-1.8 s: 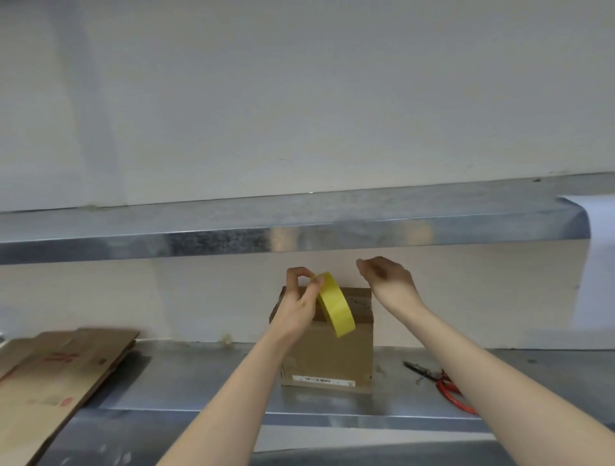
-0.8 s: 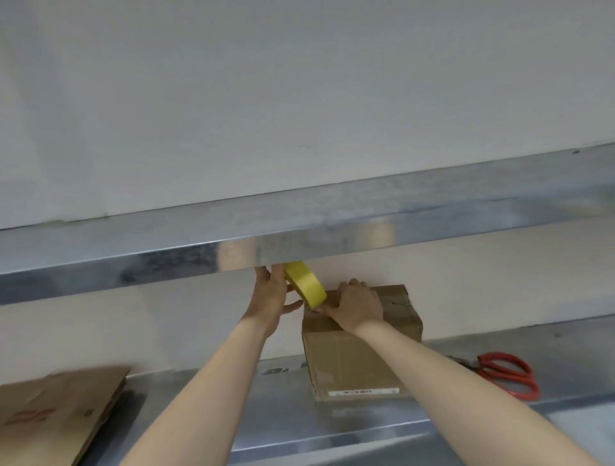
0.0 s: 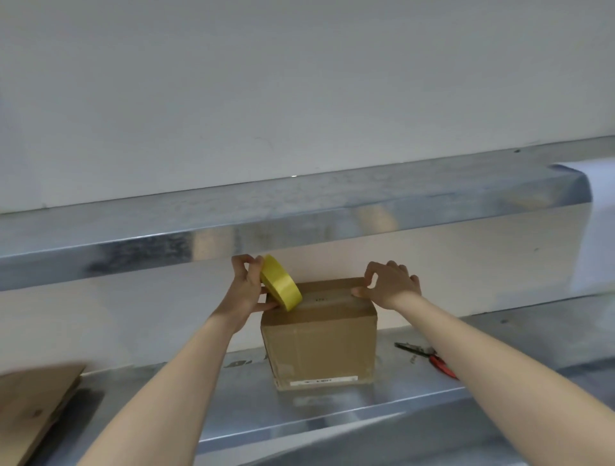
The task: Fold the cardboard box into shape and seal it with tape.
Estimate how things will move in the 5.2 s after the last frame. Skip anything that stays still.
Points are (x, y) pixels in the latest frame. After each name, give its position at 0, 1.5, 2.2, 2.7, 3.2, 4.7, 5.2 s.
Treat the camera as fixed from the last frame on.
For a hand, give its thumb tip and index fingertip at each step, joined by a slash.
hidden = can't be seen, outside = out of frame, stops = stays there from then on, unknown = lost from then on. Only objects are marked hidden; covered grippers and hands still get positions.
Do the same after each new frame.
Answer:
brown cardboard box: (320, 334) (333, 333) stops
yellow tape roll: (280, 282) (390, 350) (426, 330) (410, 297) (409, 299) (417, 382) (412, 385)
left hand: (261, 255)/(260, 261) (416, 343)/(384, 308) (428, 277)/(407, 276) (383, 227)/(381, 237) (381, 244)/(373, 245) (365, 253)/(358, 255) (364, 267)/(357, 267)
right hand: (352, 287)/(366, 283) (382, 293)/(387, 295) (403, 259)/(408, 262) (416, 294)/(415, 298) (392, 295)/(425, 306) (395, 328)/(415, 354) (389, 332)/(409, 357)

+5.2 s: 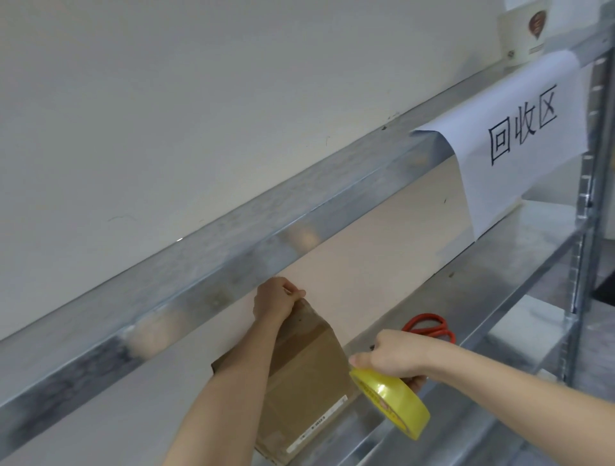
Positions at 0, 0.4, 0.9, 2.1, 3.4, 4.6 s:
yellow tape roll: (390, 402) (394, 404) (392, 411) (405, 422) (366, 411) (376, 407)
red-handled scissors: (426, 329) (426, 329) (426, 329) (426, 329) (428, 350) (394, 355)
left hand: (305, 291)/(299, 293) (292, 284)/(288, 282) (300, 279)/(302, 300) (341, 369)/(339, 388) (347, 363)/(334, 346) (344, 362)/(321, 352)
right hand: (347, 354)/(376, 372) (352, 355)/(385, 371) (351, 362)/(383, 378) (375, 393)/(389, 412) (422, 347)/(432, 345) (355, 380)/(397, 349)

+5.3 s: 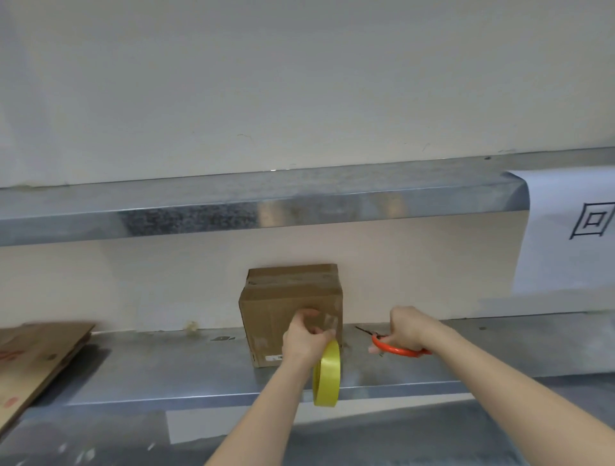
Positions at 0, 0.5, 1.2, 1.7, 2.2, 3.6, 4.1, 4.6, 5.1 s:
brown cardboard box: (288, 311) (288, 311) (288, 311) (288, 311) (288, 311) (278, 320) (277, 322) (327, 299) (327, 299)
yellow tape roll: (327, 373) (303, 330) (295, 279) (304, 275) (304, 272) (283, 272) (277, 279) (259, 316) (264, 342)
red-handled scissors: (392, 345) (413, 376) (399, 370) stops
left hand: (334, 327)/(320, 312) (302, 287)/(298, 283) (291, 239)/(288, 239) (302, 237)/(300, 237) (303, 233)/(301, 234) (273, 236)/(271, 239) (264, 241)/(261, 242) (264, 260)/(267, 259) (253, 297)/(250, 301)
right hand: (369, 345)/(398, 342) (395, 342)/(395, 345) (337, 305)/(339, 299) (337, 304)/(346, 285) (314, 308)/(340, 250) (309, 289)/(325, 264) (320, 267)/(330, 261) (267, 277)/(271, 276) (259, 303)/(276, 300)

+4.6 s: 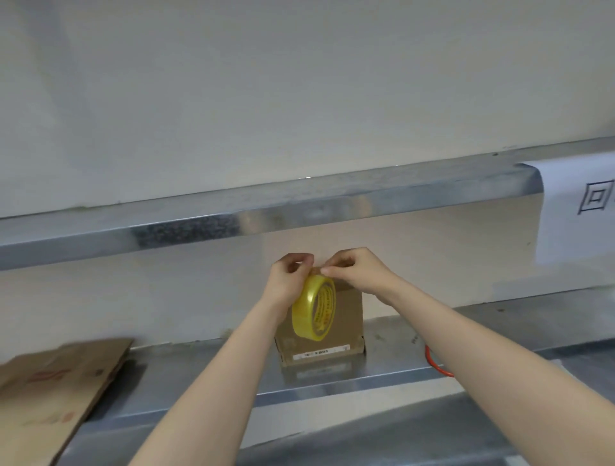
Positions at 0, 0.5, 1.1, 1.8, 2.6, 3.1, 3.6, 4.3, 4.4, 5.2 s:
yellow tape roll: (313, 307) (326, 327) (309, 329) (322, 312) (308, 303) (320, 310) (336, 331) (342, 330) (343, 329) (346, 338)
left hand: (311, 257)/(312, 257) (308, 289)/(308, 293) (288, 287)/(286, 290) (314, 290)/(316, 287) (319, 274)/(320, 268) (324, 254)/(316, 246) (318, 253)/(313, 249) (326, 257)/(319, 258) (324, 256)/(317, 257) (329, 264)/(328, 268)
right hand: (318, 271)/(320, 270) (323, 291)/(331, 289) (288, 338)/(333, 336) (298, 299)/(331, 305) (289, 297)/(323, 304) (305, 289)/(332, 297) (313, 302)/(331, 318) (323, 305)/(343, 317) (324, 304)/(343, 316) (328, 314)/(346, 326)

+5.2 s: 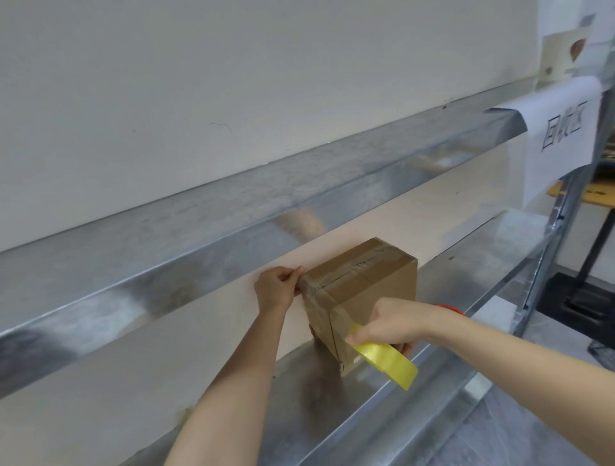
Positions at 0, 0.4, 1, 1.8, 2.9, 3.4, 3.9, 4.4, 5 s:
brown cardboard box: (359, 293) (359, 293) (359, 293) (366, 295) (366, 299) (367, 301) (365, 302) (369, 300) (392, 289)
yellow tape roll: (383, 358) (383, 357) (385, 369) (386, 358) (388, 361) (387, 366) (391, 369) (391, 370) (401, 378)
left hand: (301, 270)/(299, 275) (291, 262)/(289, 274) (315, 280)/(308, 283) (331, 287)/(311, 282) (327, 304)/(313, 304) (344, 322)/(312, 312) (343, 321)/(315, 282) (346, 317)/(309, 282) (384, 342)/(379, 355)
right hand: (345, 336)/(377, 344) (352, 337)/(383, 346) (354, 344)/(392, 347) (356, 334)/(396, 337) (355, 340)/(399, 342) (352, 347)/(388, 350) (353, 343)/(391, 352) (357, 342)/(395, 351) (381, 344)/(385, 352)

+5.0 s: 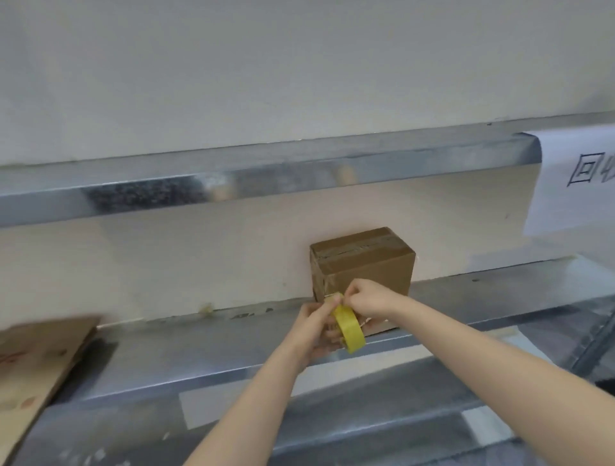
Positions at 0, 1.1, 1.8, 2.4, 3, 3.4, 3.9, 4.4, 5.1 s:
yellow tape roll: (347, 329) (353, 316) (358, 316) (367, 318) (370, 323) (364, 324) (366, 324) (321, 321) (313, 306)
red-handled scissors: hidden (429, 320) (467, 277) (396, 299) (381, 297) (392, 296) (387, 298) (387, 290) (401, 301)
left hand: (342, 297)/(338, 308) (356, 291)/(335, 290) (363, 289)/(340, 286) (380, 300)/(346, 280) (366, 309)/(356, 298) (372, 301)/(355, 295) (365, 301)/(351, 294) (320, 298)/(305, 296) (314, 285)/(302, 280)
right hand: (342, 299)/(343, 307) (423, 320)/(433, 317) (445, 277)/(475, 282) (371, 305)/(402, 299) (359, 303)/(391, 297) (376, 299)/(402, 291) (365, 301)/(393, 298) (368, 304)/(390, 289) (387, 321)/(384, 289)

